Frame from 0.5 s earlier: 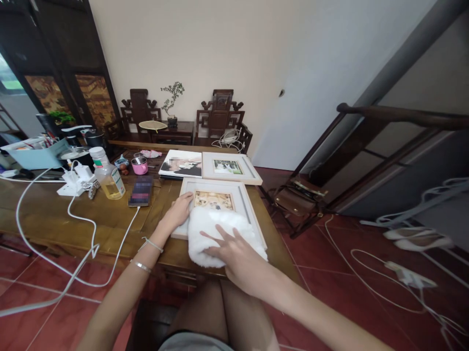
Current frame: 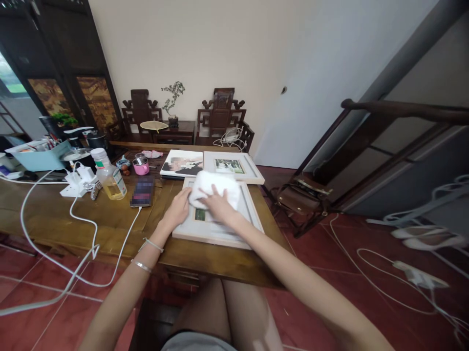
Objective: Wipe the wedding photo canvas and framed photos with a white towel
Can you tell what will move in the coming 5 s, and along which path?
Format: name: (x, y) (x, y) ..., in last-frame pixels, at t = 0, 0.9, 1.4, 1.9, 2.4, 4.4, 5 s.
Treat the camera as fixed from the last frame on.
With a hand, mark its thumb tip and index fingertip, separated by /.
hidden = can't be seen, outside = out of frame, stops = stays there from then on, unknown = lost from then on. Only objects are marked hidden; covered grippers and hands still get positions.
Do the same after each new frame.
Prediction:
white towel: (215, 191) (213, 169) (249, 188) (255, 224) (243, 193) (234, 186) (249, 231)
left hand: (186, 199)/(194, 189) (185, 206)/(198, 198) (185, 206)/(197, 197) (185, 206)/(197, 198) (185, 206)/(197, 197) (185, 197)/(188, 188) (186, 198)/(184, 189)
right hand: (214, 208)/(196, 199) (214, 188)/(200, 182) (254, 200)/(234, 197) (267, 250)/(233, 234) (240, 209)/(224, 199) (234, 201)/(216, 189) (275, 249)/(241, 250)

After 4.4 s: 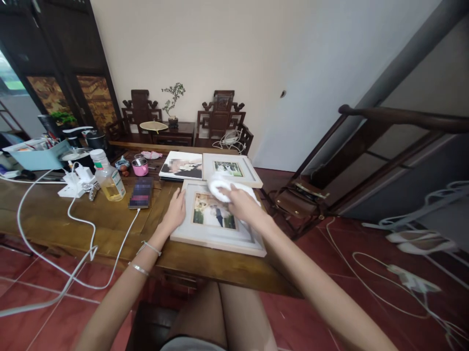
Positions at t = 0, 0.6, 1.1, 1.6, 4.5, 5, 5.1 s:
white towel: (232, 189) (247, 230) (252, 239) (259, 232) (263, 219) stops
framed wedding photo with golden backdrop: (215, 213) (215, 213) (209, 215) (193, 156) (236, 169) (228, 169) (228, 168)
left hand: (184, 199)/(187, 190) (185, 201)/(183, 192) (184, 207)/(181, 213) (163, 165)/(156, 167) unknown
right hand: (232, 205)/(215, 191) (272, 253)/(239, 254) (273, 261)/(263, 270) (274, 243)/(262, 238) (264, 180)/(266, 175) (250, 173)/(248, 176) (250, 173)/(248, 175)

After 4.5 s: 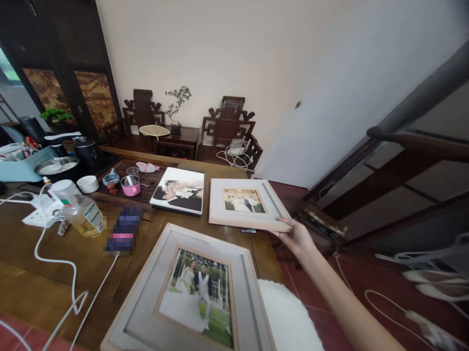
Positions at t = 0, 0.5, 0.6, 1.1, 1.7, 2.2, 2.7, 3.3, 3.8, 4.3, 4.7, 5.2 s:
white towel: (287, 317) (287, 317) (287, 317) (287, 317) (289, 333) (296, 296) (348, 267) (263, 265) (254, 238) (269, 335) (255, 249) (259, 320)
framed wedding photo with golden backdrop: (244, 202) (234, 197) stops
framed wedding photo with green garden: hidden hidden hidden (183, 276) (173, 274) (185, 272) (214, 270) stops
right hand: (278, 221)/(280, 215) (260, 205)/(257, 207) (260, 206)/(257, 206) (279, 342)/(266, 314) outside (316, 331)/(300, 315) (378, 305)/(382, 318) (269, 301)/(244, 288) (253, 260)/(233, 243) outside/(237, 340) (243, 262)/(230, 240) outside/(228, 318)

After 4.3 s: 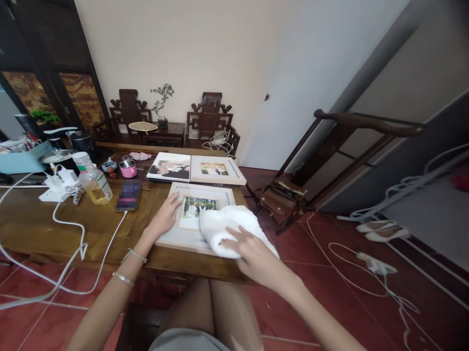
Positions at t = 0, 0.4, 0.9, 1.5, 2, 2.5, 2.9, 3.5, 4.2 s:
white towel: (234, 231) (229, 194) (229, 226) (230, 218) (231, 190) (236, 241) (229, 195) (206, 225) (226, 190)
right hand: (246, 256)/(217, 242) (221, 204)/(212, 193) (231, 249)/(211, 234) (228, 238)/(210, 226) (234, 206)/(216, 196) (244, 265)/(213, 250) (226, 210)/(212, 197) (204, 246)/(185, 237) (223, 201)/(210, 192)

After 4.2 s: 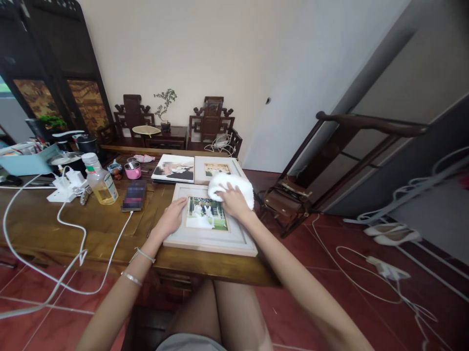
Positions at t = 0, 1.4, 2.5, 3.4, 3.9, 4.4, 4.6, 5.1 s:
white towel: (231, 190) (228, 227) (244, 199) (244, 215) (235, 206) (242, 236) (231, 230) (227, 200)
right hand: (228, 201)/(215, 193) (232, 252)/(207, 245) (250, 211)/(229, 208) (241, 232)/(224, 222) (231, 222)/(215, 209) (247, 262)/(218, 250) (238, 255)/(211, 242) (225, 216)/(209, 209)

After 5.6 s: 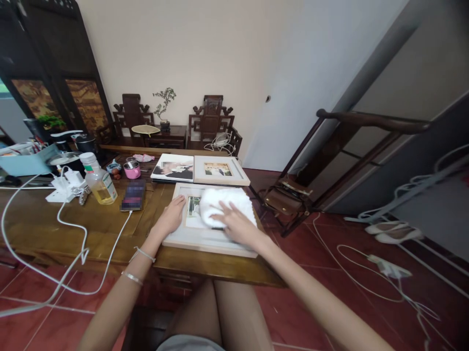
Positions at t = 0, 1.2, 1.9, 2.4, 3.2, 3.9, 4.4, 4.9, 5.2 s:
white towel: (227, 208) (218, 187) (222, 193) (207, 227) (218, 231) (251, 205) (260, 242) (196, 187) (221, 189)
right hand: (232, 226)/(209, 217) (219, 203)/(199, 196) (221, 207)/(201, 198) (206, 244)/(184, 247) (217, 255)/(194, 245) (251, 219)/(234, 212) (273, 270)/(236, 258) (199, 198)/(185, 192) (220, 198)/(207, 197)

